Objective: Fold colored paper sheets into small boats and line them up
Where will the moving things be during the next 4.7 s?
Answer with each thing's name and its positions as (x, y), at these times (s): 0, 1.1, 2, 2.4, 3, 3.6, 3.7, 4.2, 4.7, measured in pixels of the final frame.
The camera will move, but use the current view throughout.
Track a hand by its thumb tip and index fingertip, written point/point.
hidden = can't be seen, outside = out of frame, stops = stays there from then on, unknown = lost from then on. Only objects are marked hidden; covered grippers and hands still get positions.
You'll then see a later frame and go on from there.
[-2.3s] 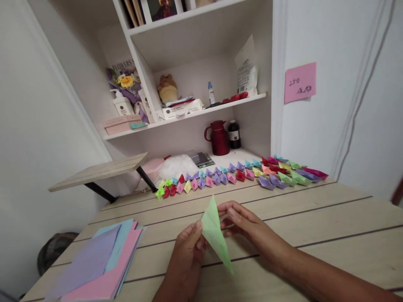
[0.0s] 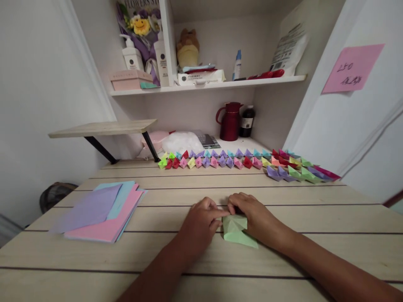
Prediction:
light green origami paper: (236, 230) (232, 219) (228, 219) (227, 222) (225, 222) (227, 219) stops
left hand: (219, 224)/(234, 215) (219, 223)/(232, 213) (217, 229)/(222, 220) (208, 221)/(219, 220) (202, 219)/(218, 216) (208, 226)/(219, 223) (207, 225)/(219, 225) (207, 229)/(223, 217) (206, 226)/(221, 219)
right hand: (247, 222)/(234, 217) (244, 216)/(227, 210) (232, 212)/(234, 213) (233, 224)/(236, 221) (233, 225)/(238, 223) (229, 211)/(233, 213) (228, 210)/(233, 213) (225, 209)/(235, 212) (231, 207)/(221, 209)

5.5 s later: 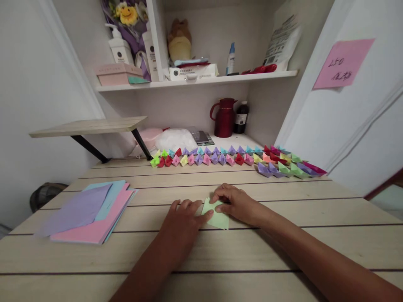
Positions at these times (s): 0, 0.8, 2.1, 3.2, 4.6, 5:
light green origami paper: (216, 216) (211, 213) (215, 222) (209, 195) (223, 200) (220, 205)
left hand: (194, 224)/(214, 214) (191, 198)/(186, 194) (214, 225)/(206, 202) (207, 191)/(204, 195) (218, 202)/(212, 208) (217, 199)/(211, 199)
right hand: (218, 209)/(212, 205) (221, 204)/(212, 202) (218, 215)/(217, 209) (215, 203)/(212, 188) (218, 203)/(220, 201) (216, 206)/(219, 206)

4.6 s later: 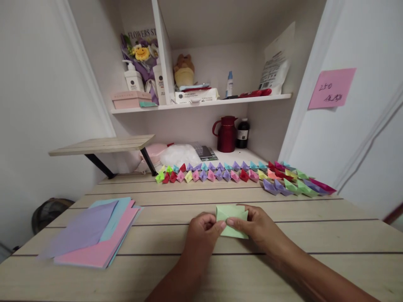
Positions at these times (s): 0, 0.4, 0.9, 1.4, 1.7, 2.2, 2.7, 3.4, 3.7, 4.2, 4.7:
light green origami paper: (232, 221) (229, 226) (227, 230) (236, 209) (221, 226) (225, 227) (221, 223) stops
left hand: (226, 223)/(221, 229) (225, 219)/(219, 220) (218, 213)/(215, 225) (188, 203)/(191, 200) (210, 225)/(218, 224) (220, 245)/(221, 227) (214, 222)/(215, 230) (214, 227)/(214, 215) (215, 227)/(224, 221) (216, 227)/(225, 220) (216, 230)/(226, 222)
right hand: (227, 224)/(228, 221) (224, 228)/(228, 228) (223, 231)/(225, 232) (238, 210)/(234, 212) (226, 231)/(223, 235) (237, 236)/(227, 227) (231, 219)/(232, 224) (226, 219)/(232, 222) (231, 219)/(233, 220) (227, 225)/(228, 226) (228, 223)/(226, 224)

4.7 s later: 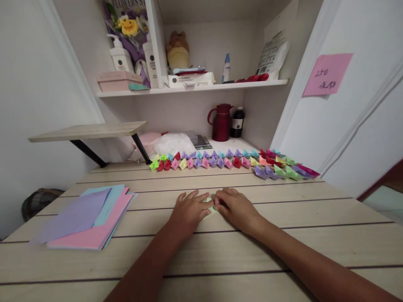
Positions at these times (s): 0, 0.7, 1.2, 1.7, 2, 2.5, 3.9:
light green origami paper: (212, 206) (214, 207) (215, 208) (214, 208) (212, 206) (212, 208) (208, 192)
left hand: (209, 211)/(217, 204) (210, 214)/(218, 205) (211, 214)/(218, 205) (211, 215)/(218, 205) (210, 214)/(217, 205) (207, 213)/(215, 206) (200, 194)/(201, 191)
right hand: (219, 205)/(218, 206) (222, 208)/(221, 208) (222, 208)/(221, 208) (222, 208)/(221, 209) (221, 208)/(220, 208) (224, 208)/(217, 204) (212, 191)/(212, 198)

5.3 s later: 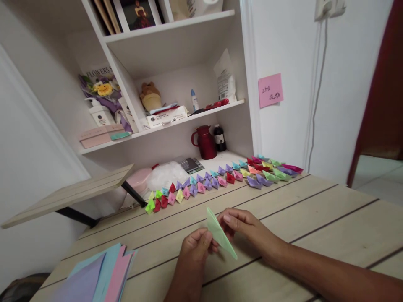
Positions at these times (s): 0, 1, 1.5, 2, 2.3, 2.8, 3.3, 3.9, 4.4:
light green origami paper: (219, 232) (223, 234) (224, 251) (219, 253) (225, 258) (225, 271) (224, 264) (222, 261) (224, 260)
left hand: (213, 232)/(216, 247) (216, 234)/(218, 238) (212, 241)/(214, 228) (203, 237)/(197, 237) (214, 260)/(216, 258) (213, 272)/(215, 268) (218, 266)/(214, 263) (216, 263)/(212, 265) (215, 266)/(213, 263)
right hand: (224, 217)/(221, 231) (222, 241)/(220, 234) (227, 244)/(225, 240) (226, 247)/(224, 246) (233, 251)/(225, 248) (240, 267)/(231, 263) (227, 259)/(225, 247) (227, 260)/(224, 249) (237, 255)/(227, 257)

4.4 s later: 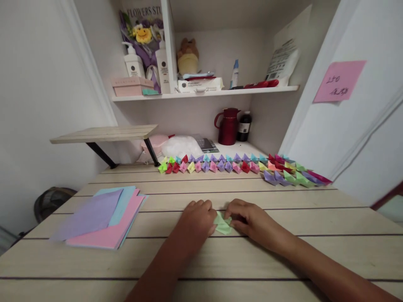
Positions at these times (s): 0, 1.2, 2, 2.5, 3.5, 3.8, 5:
left hand: (213, 226)/(212, 223) (219, 226)/(220, 219) (213, 228)/(220, 211) (215, 230)/(220, 229) (219, 228)/(217, 222) (219, 227)/(218, 221) (211, 220)/(213, 222)
right hand: (236, 224)/(227, 222) (227, 223)/(223, 220) (232, 222)/(224, 222) (228, 227)/(225, 226) (228, 227)/(225, 220) (228, 224)/(224, 221) (223, 210)/(225, 217)

